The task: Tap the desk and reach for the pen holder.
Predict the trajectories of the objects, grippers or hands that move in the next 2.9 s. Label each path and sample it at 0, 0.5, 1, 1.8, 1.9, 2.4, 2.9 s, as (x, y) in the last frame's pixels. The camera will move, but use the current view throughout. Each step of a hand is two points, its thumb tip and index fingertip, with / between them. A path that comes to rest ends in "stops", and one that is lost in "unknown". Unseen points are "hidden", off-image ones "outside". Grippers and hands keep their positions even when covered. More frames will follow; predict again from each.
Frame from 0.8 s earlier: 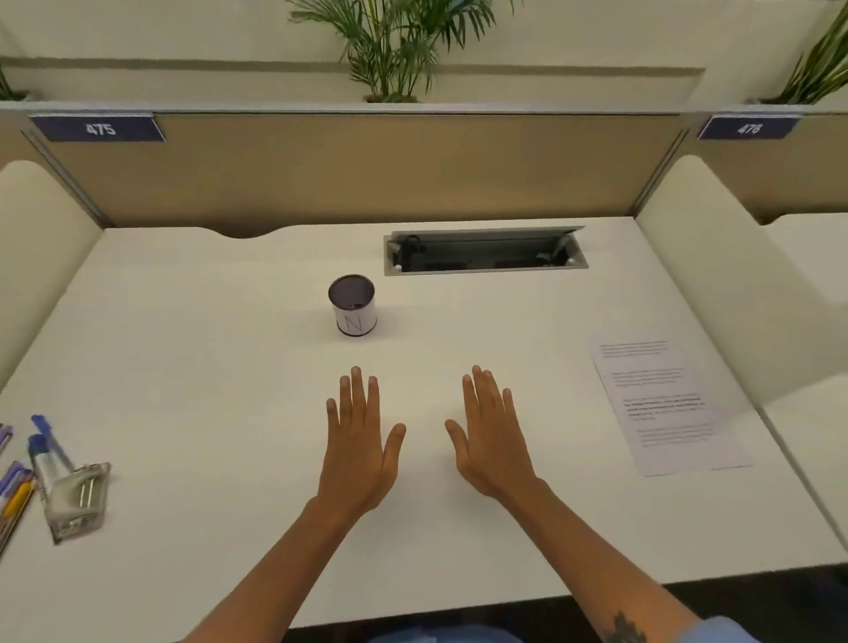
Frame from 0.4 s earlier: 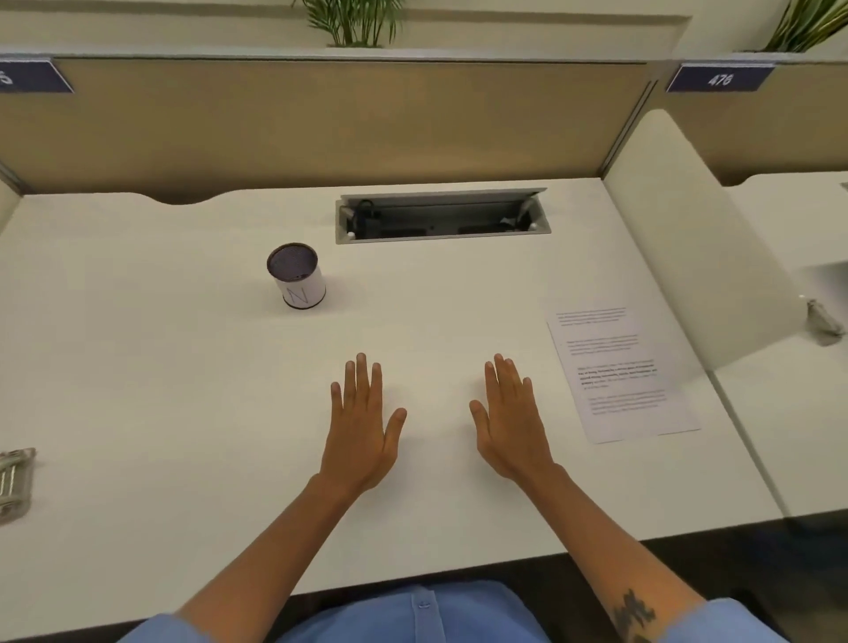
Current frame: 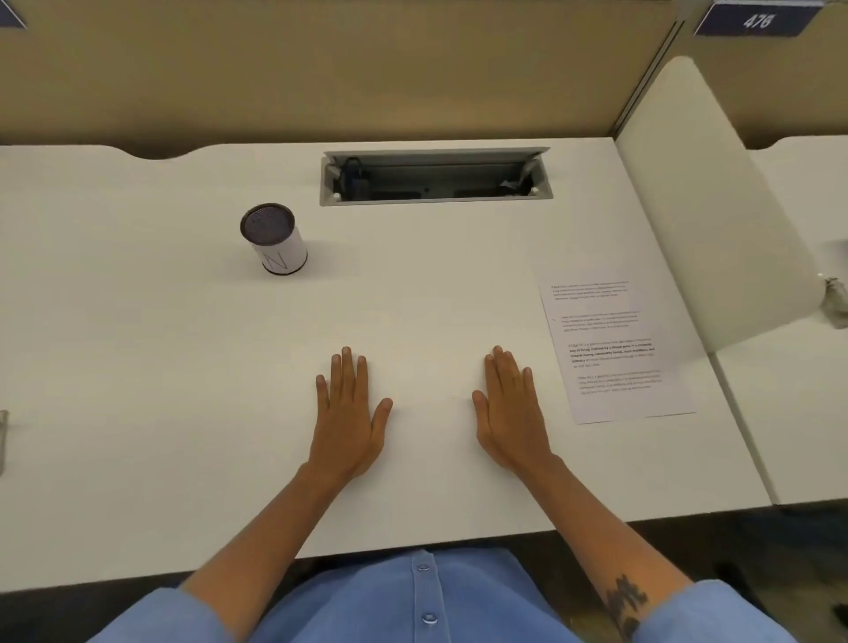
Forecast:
left hand: (383, 400)/(358, 360) (376, 401)/(359, 363) (372, 399)/(359, 362) (377, 400)/(359, 362) (378, 400)/(359, 363) (371, 403)/(347, 364) (288, 398)/(264, 360)
right hand: (482, 394)/(493, 358) (466, 399)/(467, 386) (461, 400)/(460, 401) (482, 394)/(467, 399) (489, 397)/(467, 393) (446, 310)/(425, 309) (276, 219)/(265, 224)

